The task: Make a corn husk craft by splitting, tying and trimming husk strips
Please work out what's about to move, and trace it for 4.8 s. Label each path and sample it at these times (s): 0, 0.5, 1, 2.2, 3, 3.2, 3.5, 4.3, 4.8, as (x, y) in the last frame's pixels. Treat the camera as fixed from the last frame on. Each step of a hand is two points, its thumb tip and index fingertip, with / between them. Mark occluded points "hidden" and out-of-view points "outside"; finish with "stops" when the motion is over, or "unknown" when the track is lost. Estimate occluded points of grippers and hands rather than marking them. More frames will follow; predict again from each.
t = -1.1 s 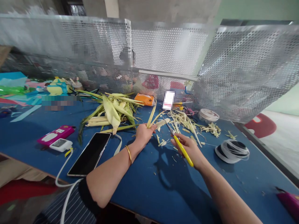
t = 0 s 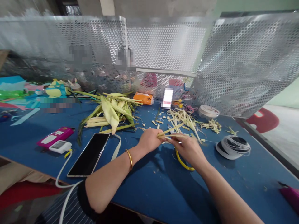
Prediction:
bundle of corn husk strips: (168, 132) (157, 122) (162, 126) (163, 127) (164, 129) (165, 130) (164, 127) (165, 128) (162, 127)
left hand: (165, 138)/(163, 141) (162, 122)/(164, 127) (170, 129)/(166, 136) (170, 135)/(166, 138) (173, 137)/(167, 141) (173, 138)/(166, 141) (172, 136)/(167, 139) (174, 138)/(167, 140) (172, 133)/(166, 136)
right hand: (171, 139)/(170, 139) (171, 133)/(171, 138) (167, 139)/(168, 145) (168, 136)/(170, 140) (169, 138)/(169, 141) (169, 139)/(169, 141) (167, 138)/(166, 140) (171, 135)/(170, 139) (169, 136)/(170, 143)

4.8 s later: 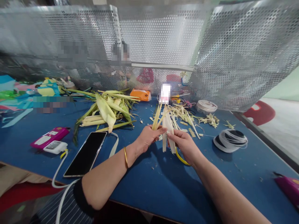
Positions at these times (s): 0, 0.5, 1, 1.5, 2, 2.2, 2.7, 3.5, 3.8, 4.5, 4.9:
bundle of corn husk strips: (159, 123) (154, 123) (151, 123) (152, 124) (151, 123) (154, 122) (151, 124) (151, 117) (155, 117) (177, 125) (179, 130)
single pale corn husk strip: (170, 129) (176, 128) (215, 116) (176, 121) (171, 122) (169, 122) (162, 123) stops
left hand: (170, 129)/(163, 132) (165, 127)/(160, 130) (159, 127)/(157, 129) (163, 128)/(158, 130) (162, 124)/(156, 130) (165, 126)/(162, 131) (157, 120)/(158, 126) (161, 119)/(160, 130) (165, 122)/(162, 134) (172, 127)/(169, 142) (177, 134)/(169, 144)
right hand: (166, 133)/(168, 139) (178, 129)/(181, 136) (225, 118)/(226, 128) (181, 126)/(181, 131) (156, 136)/(161, 145) (160, 134)/(163, 143) (161, 137)/(164, 147) (174, 128)/(156, 133) (176, 127)/(161, 135) (174, 127)/(169, 127) (184, 123)/(183, 124)

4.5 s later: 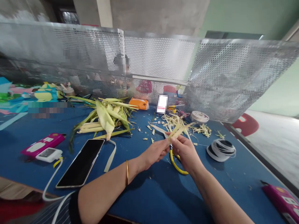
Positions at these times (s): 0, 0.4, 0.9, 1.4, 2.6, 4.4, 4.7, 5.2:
scissors with yellow and red handles: (176, 158) (176, 158) (176, 158) (176, 158) (177, 154) (164, 150) stops
bundle of corn husk strips: (174, 134) (176, 139) (159, 154) (157, 159) (154, 154) hidden (149, 157) (150, 156)
left hand: (170, 136)/(167, 151) (174, 143)/(167, 153) (173, 144)/(170, 151) (172, 145)/(170, 152) (156, 132)/(159, 134) unknown
right hand: (171, 136)/(167, 136) (180, 132)/(180, 134) (168, 141)/(170, 146) (169, 142)/(170, 145) (181, 156)/(185, 156) (178, 146)/(174, 145) (199, 152)/(193, 151) (193, 136)/(190, 135)

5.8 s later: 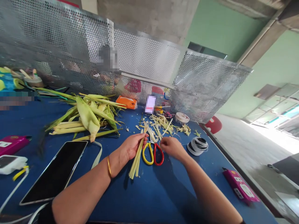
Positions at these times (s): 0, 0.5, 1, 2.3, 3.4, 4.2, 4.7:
scissors with yellow and red handles: (153, 149) (153, 149) (153, 149) (152, 151) (199, 184) (183, 168) (186, 162)
bundle of corn husk strips: (138, 156) (139, 158) (140, 161) (137, 159) (137, 157) (135, 154) (132, 155)
left hand: (145, 135)/(147, 136) (148, 137)/(149, 138) (151, 140)/(152, 142) (151, 141)/(151, 142) (148, 137)/(149, 138) (146, 134)/(146, 135) (147, 134)/(147, 138)
right hand: (163, 142)/(162, 145) (175, 147)/(175, 148) (174, 149)/(170, 147) (157, 159)/(158, 158) (194, 174)/(188, 171) (177, 160)/(178, 157) (157, 143)/(155, 141)

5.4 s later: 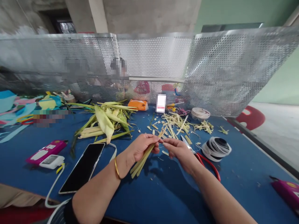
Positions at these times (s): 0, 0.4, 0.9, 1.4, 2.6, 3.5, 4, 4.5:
bundle of corn husk strips: (146, 156) (147, 156) (159, 141) (166, 156) (156, 143) (165, 139) (160, 153) (166, 136)
left hand: (161, 138)/(161, 142) (162, 139)/(162, 143) (162, 141)/(162, 145) (164, 156)/(168, 164) (158, 138)/(161, 144) (162, 139)/(164, 144) (162, 156)/(163, 161) (162, 139)/(164, 144)
right hand: (162, 143)/(161, 143) (163, 143)/(166, 147) (168, 146)/(172, 150) (174, 143)/(175, 148) (162, 152)/(160, 159) (172, 138)/(175, 142) (166, 146)/(170, 153) (169, 140)/(171, 142)

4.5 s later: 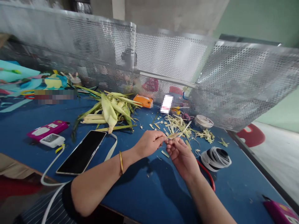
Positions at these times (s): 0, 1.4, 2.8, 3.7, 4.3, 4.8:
bundle of corn husk strips: (170, 137) (162, 142) (152, 161) (159, 171) (162, 179) (160, 179)
left hand: (165, 138)/(166, 144) (159, 141)/(161, 148) (165, 142)/(167, 145) (164, 151)/(165, 154) (161, 153)/(161, 155) (165, 149)/(162, 151)
right hand: (173, 140)/(173, 143) (166, 145)/(164, 150) (162, 145)/(161, 147) (167, 146)/(167, 148) (162, 153)/(159, 151) (162, 155)/(161, 151)

